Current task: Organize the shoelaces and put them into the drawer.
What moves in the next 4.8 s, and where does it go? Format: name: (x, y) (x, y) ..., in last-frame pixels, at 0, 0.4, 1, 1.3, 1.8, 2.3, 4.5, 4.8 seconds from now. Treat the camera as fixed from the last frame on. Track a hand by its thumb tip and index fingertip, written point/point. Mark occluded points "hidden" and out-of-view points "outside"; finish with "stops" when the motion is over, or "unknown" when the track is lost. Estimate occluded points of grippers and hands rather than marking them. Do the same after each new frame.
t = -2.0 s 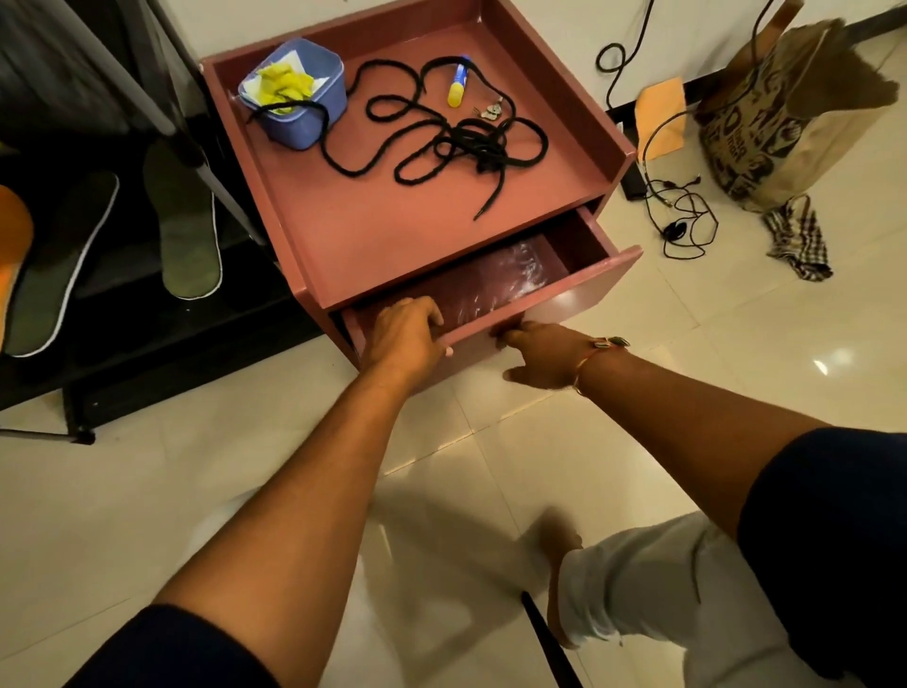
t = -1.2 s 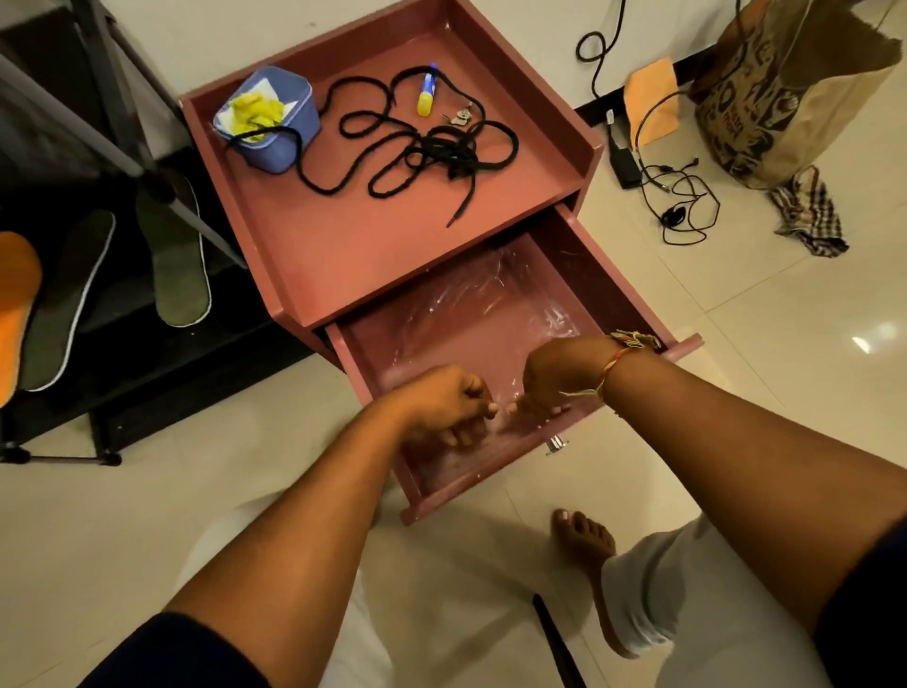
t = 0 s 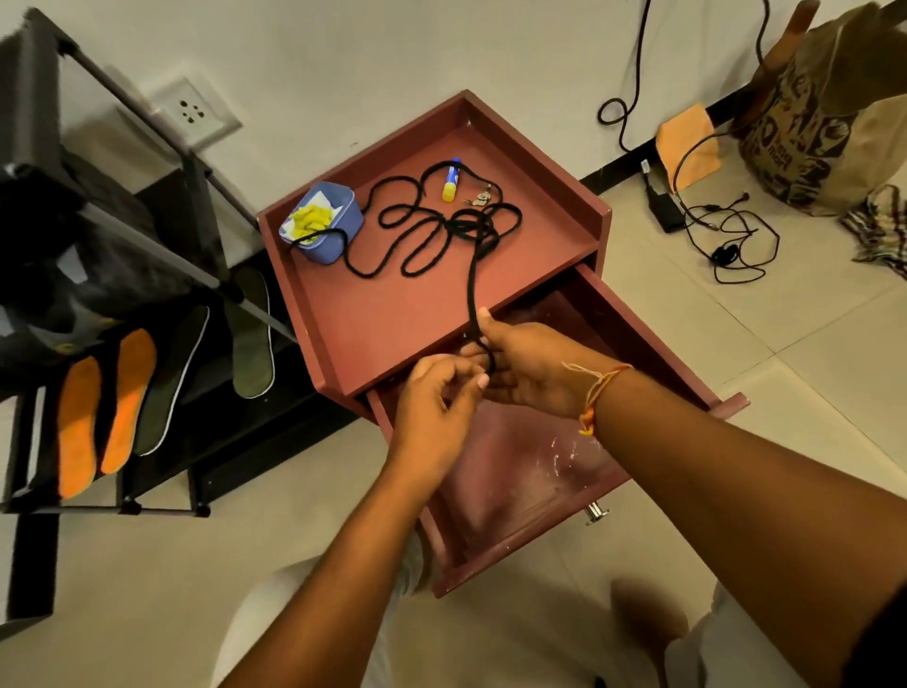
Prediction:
black shoelace: (475, 238) (483, 254) (457, 261) (454, 308) (453, 319) (486, 328) hidden (546, 375)
left hand: (483, 379)/(487, 374) (452, 376)/(467, 320) (463, 398)/(478, 383) (497, 420)/(500, 423) (444, 373)/(451, 376) (469, 353)/(467, 308) unknown
right hand: (476, 314)/(460, 354) (467, 363)/(453, 368) (451, 289)/(436, 312) (491, 272)/(464, 299) (446, 357)/(486, 402) (511, 259)/(520, 302) unknown

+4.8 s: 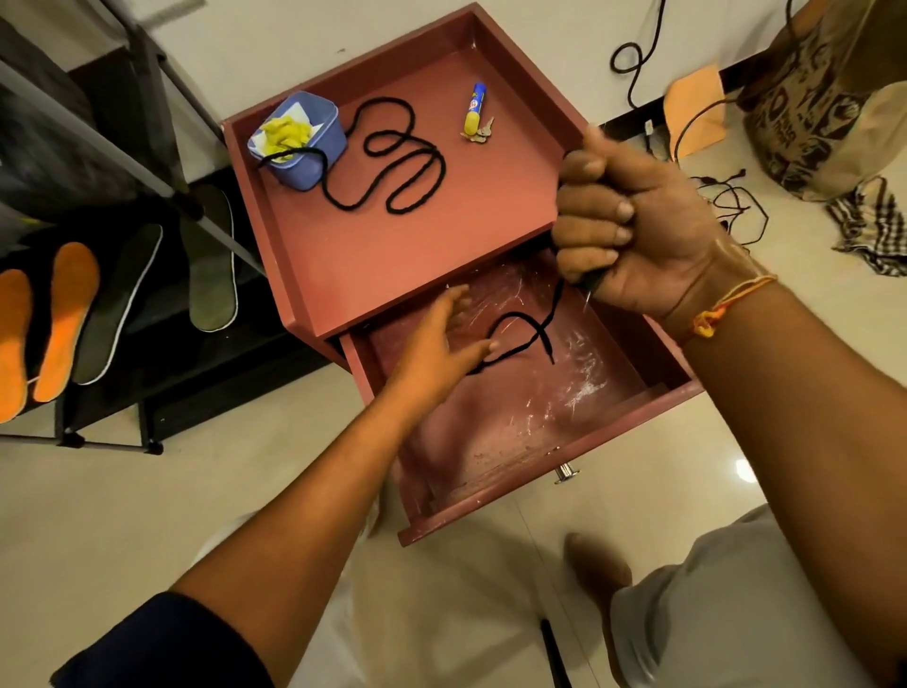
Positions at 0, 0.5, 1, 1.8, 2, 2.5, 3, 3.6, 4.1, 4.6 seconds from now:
black shoelace: (541, 326) (468, 361) (553, 309) (544, 280) (555, 315) (476, 302) (479, 278) (527, 264) (511, 321) (541, 256)
left hand: (499, 343)/(468, 287) (459, 269)/(460, 271) (547, 354)/(538, 368) (524, 366)/(518, 387) (534, 361)/(530, 383) (457, 314)/(456, 315) (436, 276)/(430, 325) (522, 347)/(518, 372) (462, 288)/(458, 300) (527, 348)/(520, 365)
right hand: (579, 140)/(591, 177) (472, 267)/(488, 296) (555, 172)/(517, 190) (596, 139)/(566, 149) (528, 210)/(518, 246) (493, 288)/(517, 327) (520, 238)/(532, 277) (542, 162)/(521, 194) (474, 277)/(505, 354) (569, 171)/(527, 193)

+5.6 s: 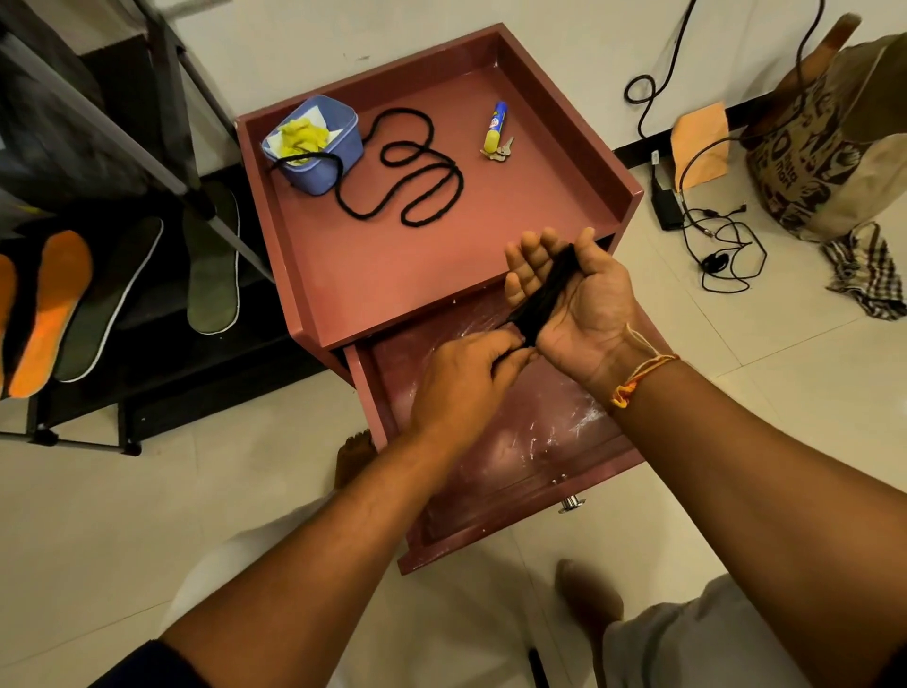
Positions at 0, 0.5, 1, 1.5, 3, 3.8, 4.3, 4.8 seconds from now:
black shoelace: (541, 302) (533, 299) (528, 303) (516, 314) (416, 413) stops
black shoelace: (397, 165) (397, 165) (397, 165) (397, 165) (397, 165) (397, 165) (382, 224) (437, 284)
left hand: (533, 351)/(525, 355) (529, 346)/(498, 306) (527, 350)/(518, 333) (512, 352)/(517, 338) (411, 390)/(406, 381) (380, 295)/(368, 278) (447, 316)/(435, 271) (413, 294)/(411, 297)
right hand: (582, 227)/(538, 238) (559, 229)/(511, 246) (540, 241)/(494, 264) (520, 264)/(472, 283) (419, 392)/(435, 396) (407, 260)/(411, 221) (449, 304)/(431, 286) (610, 248)/(601, 222)

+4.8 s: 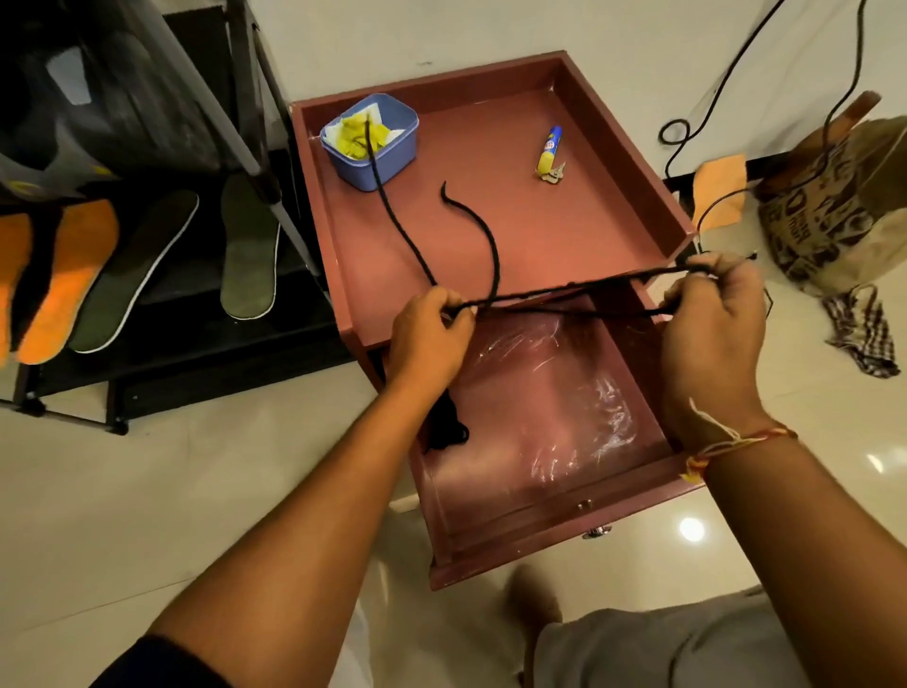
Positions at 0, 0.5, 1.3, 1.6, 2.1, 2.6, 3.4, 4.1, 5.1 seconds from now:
black shoelace: (496, 298) (519, 272) (506, 315) (504, 299) (541, 306) (501, 283) (510, 303) (564, 372) (598, 381)
left hand: (471, 306)/(468, 308) (397, 271)/(417, 273) (479, 307)/(497, 297) (415, 260)/(414, 268) (503, 339)/(505, 259) (463, 285)/(453, 256) (483, 275)/(494, 284) (593, 380)/(586, 389) (603, 389)/(589, 403)
right hand: (691, 287)/(687, 260) (672, 246)/(659, 285) (557, 320)/(556, 323) (613, 292)/(597, 321) (580, 314)/(556, 311) (583, 309)/(566, 331) (551, 336)/(538, 359) (629, 266)/(603, 265) (614, 277)/(594, 301)

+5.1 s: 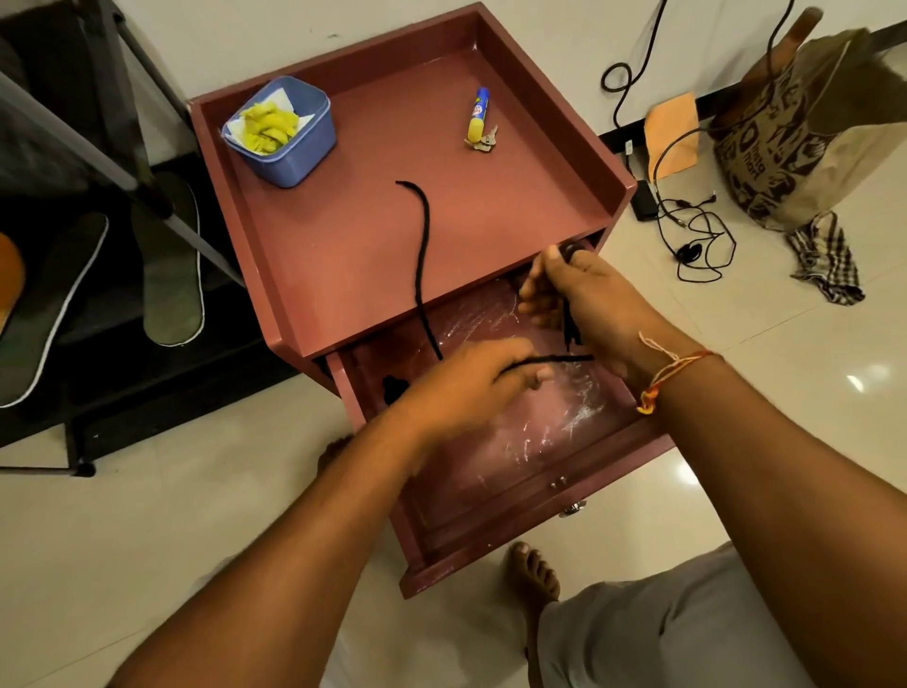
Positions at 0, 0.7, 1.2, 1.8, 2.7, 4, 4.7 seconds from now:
black shoelace: (546, 359) (564, 285) (519, 331) (567, 277) (558, 278) (501, 305) (503, 361)
left hand: (548, 369)/(536, 385) (552, 379)/(542, 396) (477, 289)/(471, 311) (551, 374)/(536, 386) (523, 345)/(523, 352) (499, 321)/(504, 307) (488, 328)/(496, 322)
right hand: (547, 246)/(530, 275) (604, 194)/(569, 191) (494, 274)/(498, 355) (605, 197)/(559, 188) (589, 204)/(544, 203) (509, 258)/(466, 276) (483, 324)/(483, 318)

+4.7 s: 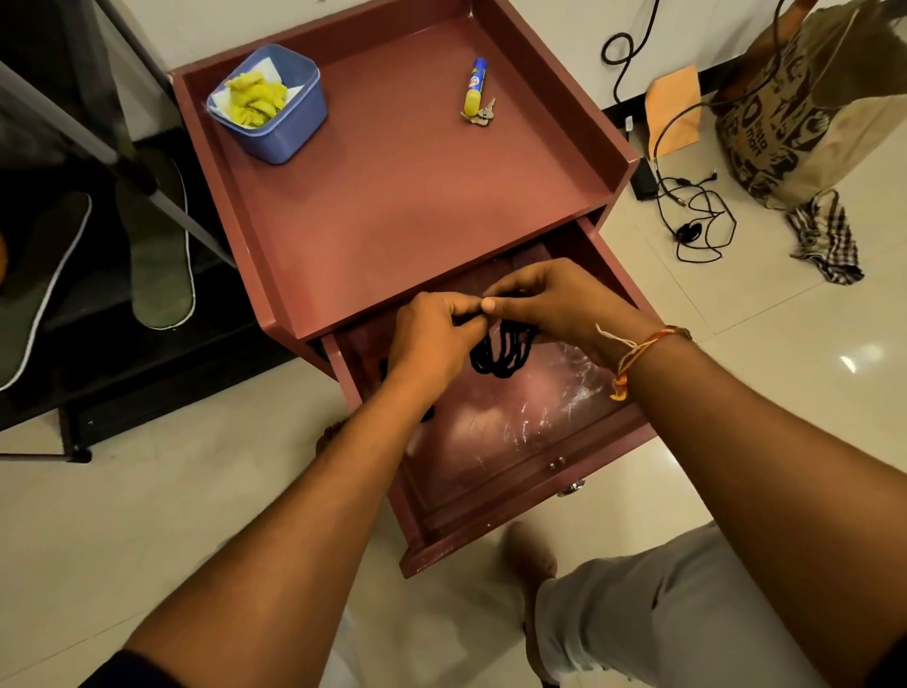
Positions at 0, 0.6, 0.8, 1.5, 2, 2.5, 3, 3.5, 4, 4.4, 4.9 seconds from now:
black shoelace: (502, 342) (546, 332) (553, 335) stops
small bunch of keys: (482, 115) (482, 115) (482, 115) (482, 115) (490, 162) (499, 209) (494, 347) (471, 374) stops
blue and yellow glue stick: (475, 87) (475, 87) (475, 87) (475, 87) (475, 87) (475, 87) (475, 87) (475, 87) (475, 87) (475, 87) (456, 175)
left hand: (486, 309)/(494, 302) (483, 320)/(465, 298) (468, 302)/(456, 284) (383, 236)/(390, 240) (384, 234)/(394, 239) (410, 247)/(415, 249) (413, 250)/(417, 253) (423, 259)/(413, 250) (401, 240)/(396, 232) (389, 224)/(377, 221) (420, 247)/(397, 226)
right hand: (481, 304)/(481, 298) (547, 309)/(550, 312) (558, 314)/(570, 321) (466, 190)/(492, 141) (467, 146)/(476, 119) (512, 216)/(518, 219) (507, 339)/(501, 340) (480, 364)/(482, 363) (455, 210)/(469, 183) (440, 143)/(455, 80) (467, 181)/(465, 174)

